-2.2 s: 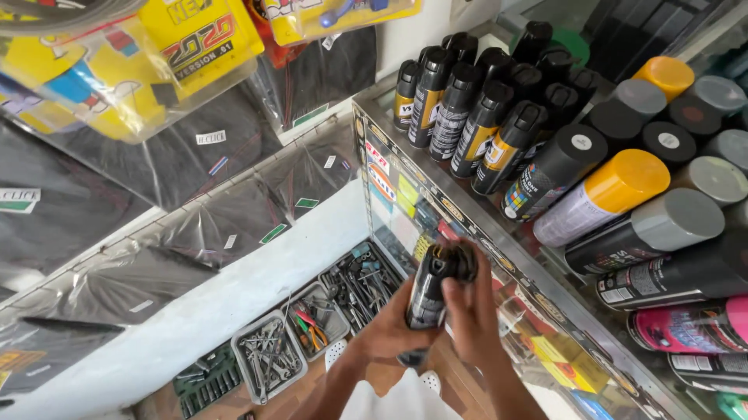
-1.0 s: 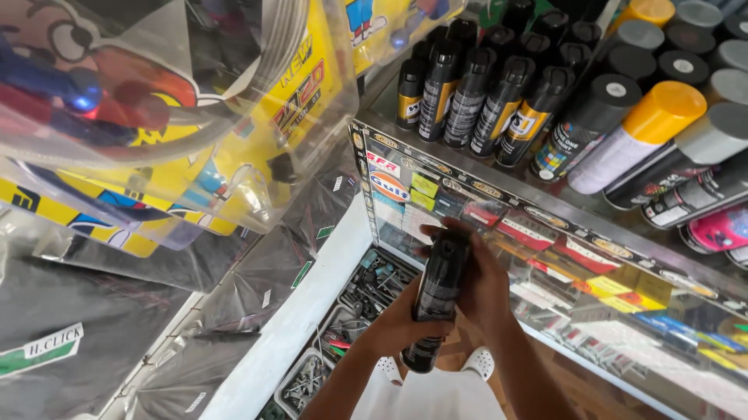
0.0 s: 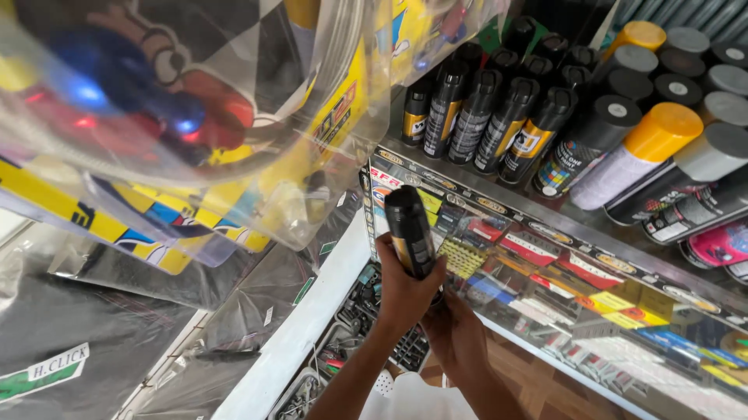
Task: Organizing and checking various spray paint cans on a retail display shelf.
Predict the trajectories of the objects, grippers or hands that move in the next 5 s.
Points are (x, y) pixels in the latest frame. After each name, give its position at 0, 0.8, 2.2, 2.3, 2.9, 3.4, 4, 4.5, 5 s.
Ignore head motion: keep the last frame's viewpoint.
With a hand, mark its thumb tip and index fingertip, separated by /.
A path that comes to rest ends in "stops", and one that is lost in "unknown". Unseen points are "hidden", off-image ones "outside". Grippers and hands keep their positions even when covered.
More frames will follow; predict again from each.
black and yellow spray can: (415, 243) (564, 204) outside outside (514, 17) (514, 20) (492, 37) (498, 37) (501, 35)
left hand: (443, 263)/(404, 237) (562, 242)/(532, 188) (533, 54)/outside (516, 73)/(557, 8) (484, 45)/(471, 9) (505, 43)/(507, 12) (465, 37)/outside outside (433, 50)/(455, 41)
right hand: (446, 293)/(430, 285) (541, 230)/(581, 167) outside (617, 7)/outside (536, 19)/outside (526, 32)/(524, 10) (507, 47)/(507, 26) (505, 54)/(500, 28) (512, 47)/(498, 24)

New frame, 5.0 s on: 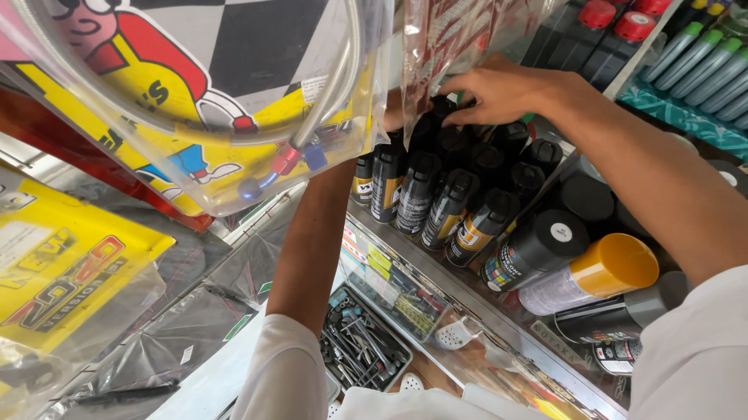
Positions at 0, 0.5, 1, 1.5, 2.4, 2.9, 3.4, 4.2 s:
left hand: (348, 124)/(373, 118) (324, 179)/(345, 174) (323, 173)/(341, 164) (344, 90)/(360, 73) (326, 100)/(361, 84) (336, 102)/(369, 87) (373, 134)/(383, 116) (341, 217)/(344, 198)
right hand: (455, 124)/(446, 93) (450, 124)/(445, 94) (492, 116)/(465, 85) (484, 123)/(469, 92) (470, 128)/(475, 102) (465, 110)/(474, 107) (483, 130)/(468, 108) (413, 203)/(428, 156)

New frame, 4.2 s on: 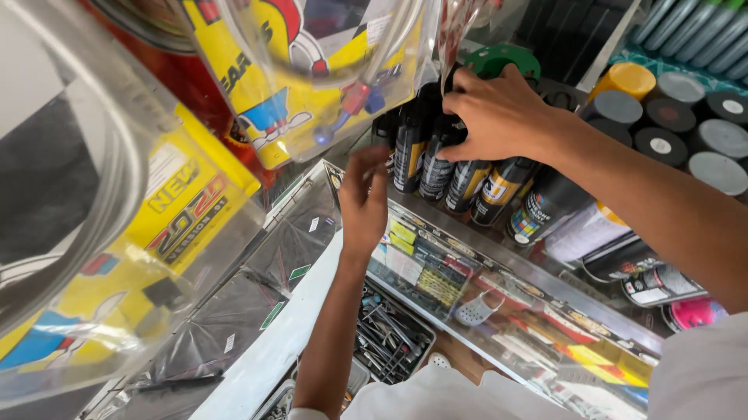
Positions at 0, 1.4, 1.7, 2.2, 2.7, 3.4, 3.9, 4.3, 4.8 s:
black and yellow spray can: (441, 160) (437, 333) (514, 369) (580, 394) (576, 378) (518, 360) (517, 373) (527, 397) (524, 401)
left hand: (383, 171)/(384, 154) (437, 352)/(439, 319) (507, 384)/(508, 344) outside/(569, 364) (571, 396)/(554, 347) (515, 381)/(515, 349) (497, 387)/(517, 378) (513, 409)/(537, 399) (515, 407)/(528, 384)
right hand: (446, 156)/(457, 110) outside/(454, 380) (516, 417)/(542, 359) outside/(629, 373) (597, 419)/(631, 349) outside/(521, 394) outside/(517, 390) outside/(561, 374) outside/(559, 379)

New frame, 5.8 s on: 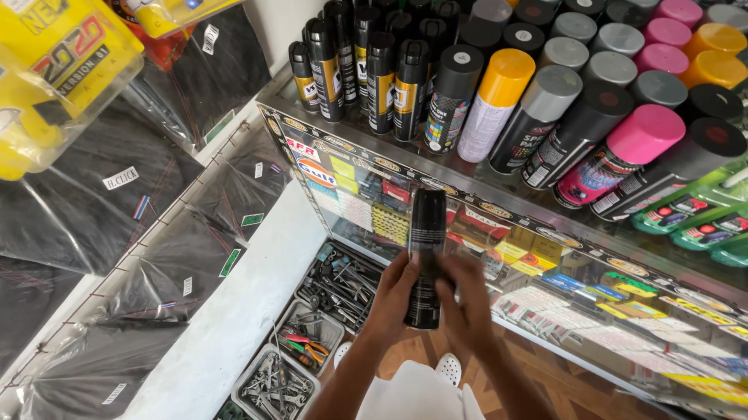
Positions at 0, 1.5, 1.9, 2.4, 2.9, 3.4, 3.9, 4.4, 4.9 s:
black and yellow spray can: (425, 258) (408, 245) (429, 255) (414, 247) (389, 234) (407, 237) (444, 253) (428, 242) (415, 268)
left hand: (413, 259)/(429, 252) (402, 245)/(407, 238) (418, 251)/(427, 241) (407, 251)/(418, 242) (406, 237)/(401, 233) (432, 249)/(416, 227) (457, 303)/(443, 267) (431, 276)/(423, 243) (418, 310)/(414, 264)
right hand: (438, 286)/(439, 258) (423, 289)/(416, 274) (446, 241)/(444, 225) (431, 264)/(430, 249) (427, 292)/(423, 270) (437, 294)/(426, 284) (437, 248)/(464, 197) (414, 266)/(452, 215) (422, 268)/(426, 226)

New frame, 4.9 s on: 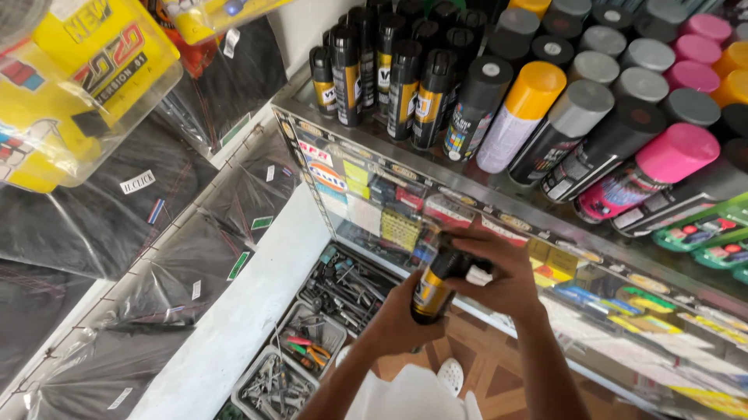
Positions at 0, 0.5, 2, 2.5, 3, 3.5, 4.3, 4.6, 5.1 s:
black and yellow spray can: (437, 282) (363, 297) (373, 107) (371, 90) (370, 84) stops
black and yellow spray can: hidden hidden hidden hidden hidden hidden (392, 26) (397, 17) outside
left hand: (438, 324)/(433, 277) (369, 324)/(384, 301) (386, 141)/(370, 101) (381, 124)/(357, 96) (376, 121)/(354, 98) (377, 120)/(356, 98) (388, 41)/(381, 8) (400, 40)/outside (404, 18)/outside
right hand: (446, 283)/(452, 241) (367, 271)/(379, 230) (389, 89)/(373, 57) (382, 70)/(376, 39) (381, 60)/(374, 31) (383, 58)/(376, 29) (405, 40)/(392, 20) (397, 21)/(406, 15) outside

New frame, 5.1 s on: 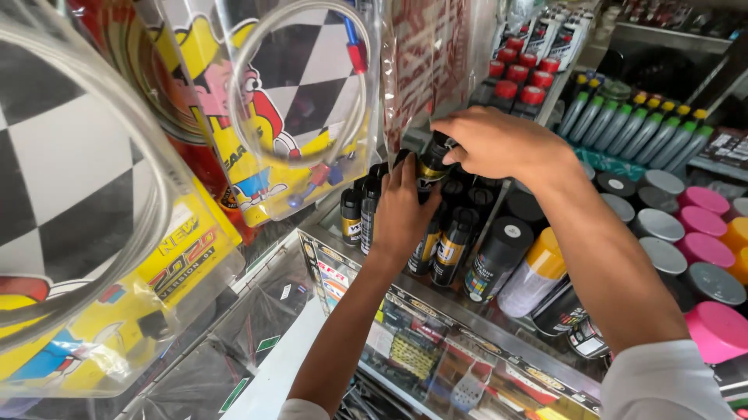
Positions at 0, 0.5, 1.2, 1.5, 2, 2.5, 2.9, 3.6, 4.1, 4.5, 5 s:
black and yellow spray can: (434, 166) (484, 150) (414, 343) (426, 369) (455, 379) (491, 406) (525, 417) (529, 404) (511, 409) (525, 418) (540, 419)
left hand: (436, 189)/(412, 155) (486, 189)/(459, 132) (420, 356)/(415, 318) (412, 375)/(421, 347) (437, 388)/(444, 356) (483, 412)/(484, 385) (496, 412)/(515, 404) (508, 407)/(513, 392) (496, 418)/(485, 390) outside/(500, 395) outside/(515, 396)
right hand: (446, 164)/(440, 137) (533, 144)/(512, 79) (408, 394)/(442, 328) (436, 412)/(437, 357) outside/(466, 390) outside outside outside outside outside/(544, 383) outside/(565, 378)

